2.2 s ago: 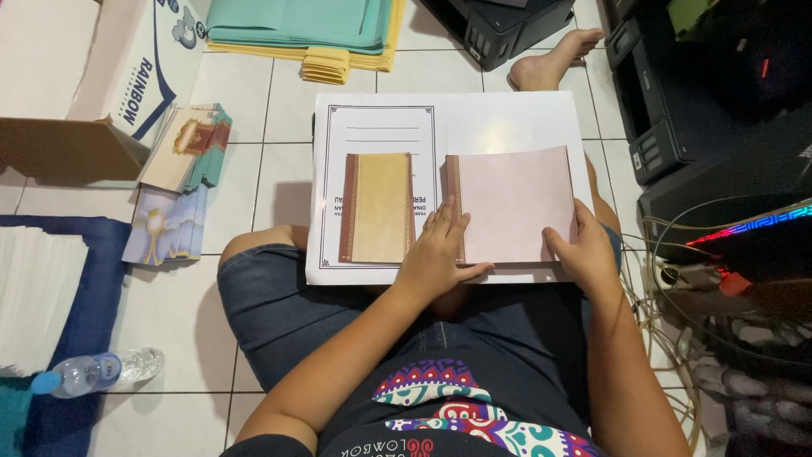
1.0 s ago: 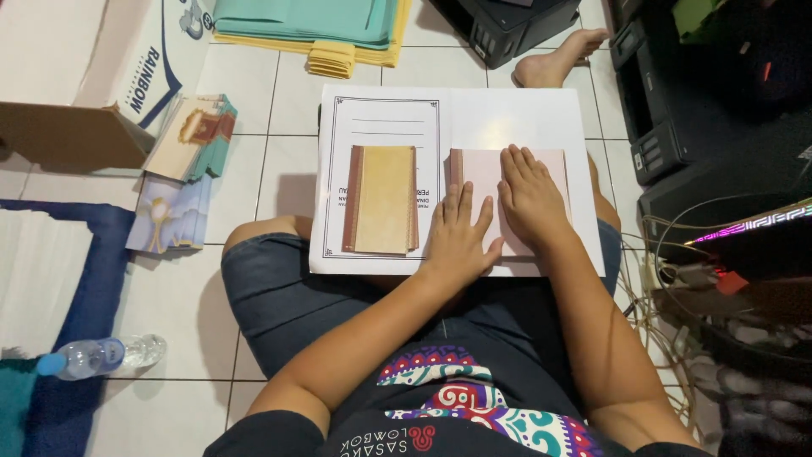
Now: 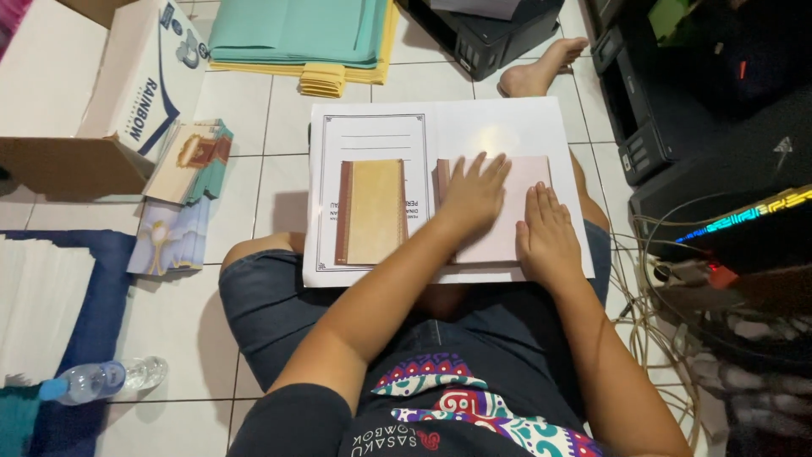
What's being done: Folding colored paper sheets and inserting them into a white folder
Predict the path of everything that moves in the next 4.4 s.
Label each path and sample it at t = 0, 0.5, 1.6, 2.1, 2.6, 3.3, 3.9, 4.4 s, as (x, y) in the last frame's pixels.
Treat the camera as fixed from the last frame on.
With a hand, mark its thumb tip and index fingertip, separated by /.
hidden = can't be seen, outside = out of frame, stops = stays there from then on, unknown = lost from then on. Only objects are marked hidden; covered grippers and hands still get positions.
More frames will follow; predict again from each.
folded yellow and pink paper sheet: (372, 212) (372, 212) (372, 212) (372, 212) (372, 212) (378, 205) (400, 198) (511, 201)
left hand: (500, 189)/(510, 164) (493, 170)/(491, 152) (504, 190)/(508, 161) (428, 241)/(434, 224) (371, 230)/(342, 222) (360, 223)/(348, 221) (383, 216)/(379, 216) (458, 229)/(453, 203)
right hand: (520, 224)/(531, 192) (501, 227)/(495, 192) (514, 217)/(528, 189) (515, 211)/(532, 184) (392, 260)/(407, 225) (387, 254)/(406, 225) (395, 246)/(401, 226) (547, 217)/(552, 208)

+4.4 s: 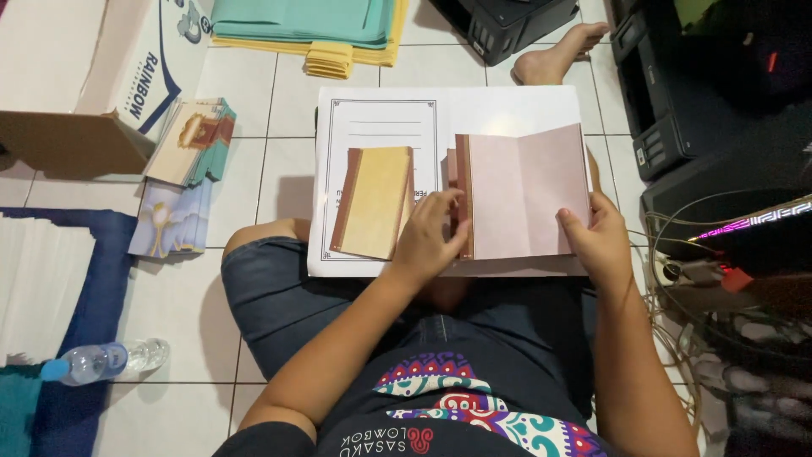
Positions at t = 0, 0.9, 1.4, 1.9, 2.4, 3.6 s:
folded yellow and pink paper sheet: (523, 194) (511, 200) (511, 200) (509, 198) (503, 203) (503, 203)
left hand: (466, 222)/(462, 195) (487, 259)/(473, 211) (486, 258)/(473, 212) stops
right hand: (559, 210)/(565, 201) (551, 217)/(566, 209) (553, 216)/(568, 205) (531, 218)/(536, 198) (505, 217)/(498, 190) (510, 208)/(513, 172)

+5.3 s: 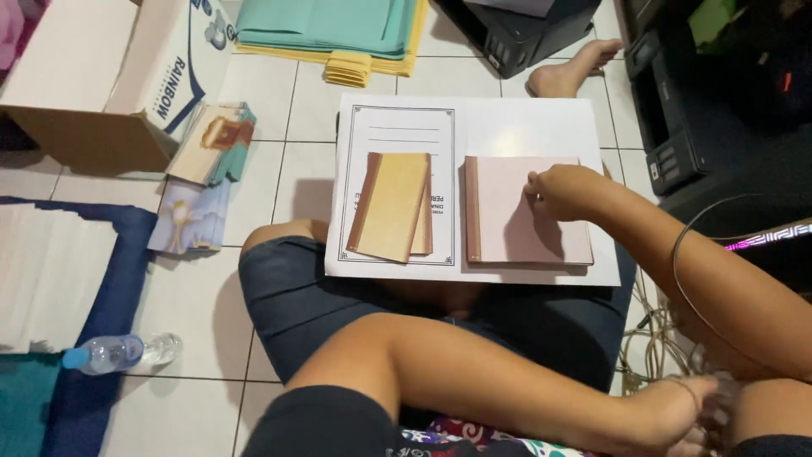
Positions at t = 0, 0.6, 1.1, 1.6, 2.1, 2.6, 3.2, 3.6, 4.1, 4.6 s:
folded yellow and pink paper sheet: (390, 207) (390, 207) (390, 207) (390, 207) (390, 207) (390, 207) (399, 203) (513, 197) (530, 211) (523, 211)
right hand: (542, 202)/(535, 200) (546, 199)/(532, 189) (553, 202)/(534, 189) (554, 208)/(539, 195) (525, 221)/(522, 192) (455, 239)/(438, 222) (416, 258)/(413, 246) (502, 249)/(497, 219) (577, 228)/(596, 195) (567, 228)/(590, 197)

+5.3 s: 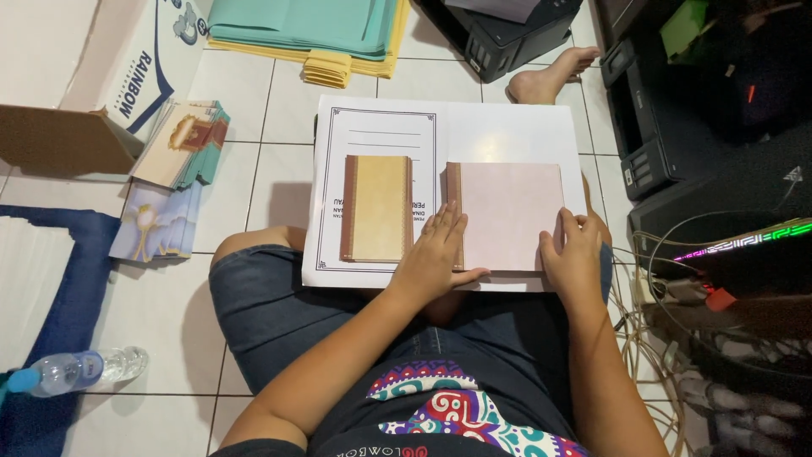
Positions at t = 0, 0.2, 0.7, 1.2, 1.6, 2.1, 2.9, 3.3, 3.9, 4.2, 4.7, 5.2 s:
left hand: (487, 273)/(464, 215) (488, 272)/(463, 216) (486, 272)/(462, 215) (487, 272)/(463, 216) (488, 272)/(462, 215) (511, 206)/(519, 178) (495, 184)/(491, 158) (498, 186)/(495, 159) (584, 263)/(569, 251) (604, 314)/(571, 307) (503, 243)/(513, 211) (507, 279)/(494, 227)
right hand: (545, 234)/(564, 212) (543, 235)/(562, 213) (508, 228)/(499, 202) (486, 201)/(501, 172) (522, 216)/(533, 190) (525, 216)/(537, 187) (505, 198)/(503, 170) (515, 232)/(521, 201) (506, 236)/(521, 197) (503, 234)/(520, 191) (511, 230)/(518, 198) (512, 201)/(515, 172)

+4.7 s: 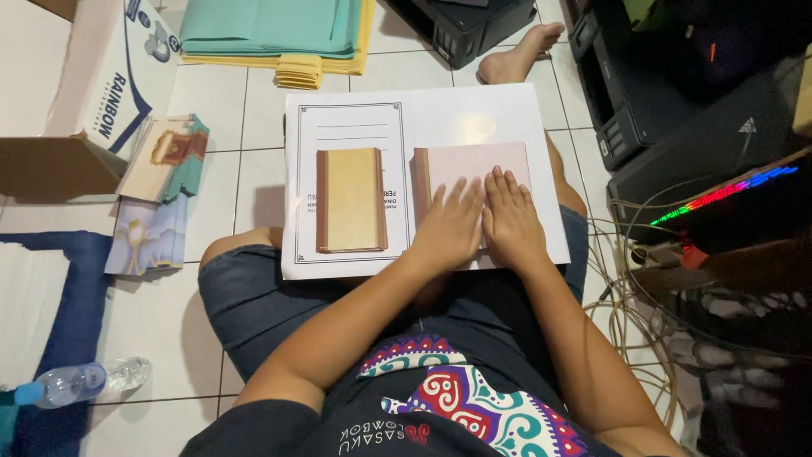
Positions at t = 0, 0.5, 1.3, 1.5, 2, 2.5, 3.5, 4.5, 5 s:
folded yellow and pink paper sheet: (350, 199) (350, 199) (350, 199) (350, 199) (356, 196) (357, 189) (482, 196) stops
left hand: (476, 223)/(483, 191) (483, 258)/(466, 208) (366, 229)/(336, 220) (366, 228)/(333, 218) (354, 220)/(338, 221) (334, 206)/(330, 206) (465, 252)/(442, 203) stops
right hand: (485, 210)/(490, 178) (483, 182)/(484, 154) (382, 254)/(375, 222) (377, 252)/(376, 220) (373, 252)/(374, 219) (372, 250)/(372, 219) (518, 207)/(536, 180) (525, 207)/(544, 179) (516, 217)/(529, 191)

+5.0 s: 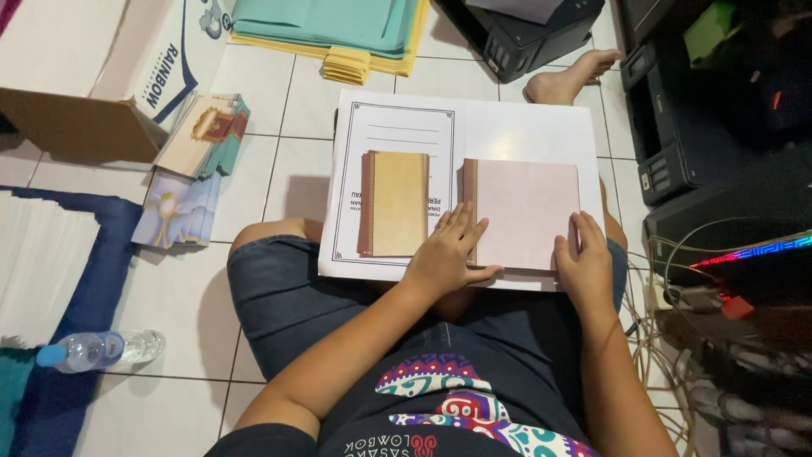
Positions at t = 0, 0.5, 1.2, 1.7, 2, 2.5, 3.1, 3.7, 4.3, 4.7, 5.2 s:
left hand: (499, 268)/(486, 219) (500, 269)/(486, 221) (501, 268)/(485, 222) (517, 240)/(503, 211) (529, 198)/(529, 167) (507, 189)/(505, 162) (509, 190)/(506, 163) (509, 190)/(507, 163) (528, 204)/(529, 169) (482, 265)/(492, 248) (391, 219)/(357, 206)
right hand: (558, 239)/(574, 215) (545, 236)/(545, 216) (528, 203)/(519, 173) (553, 216)/(551, 187) (550, 219)/(550, 187) (531, 205)/(525, 173) (530, 200)/(530, 172) (534, 196)/(538, 169) (539, 193)/(551, 166) (534, 194)/(551, 167) (415, 250)/(409, 217)

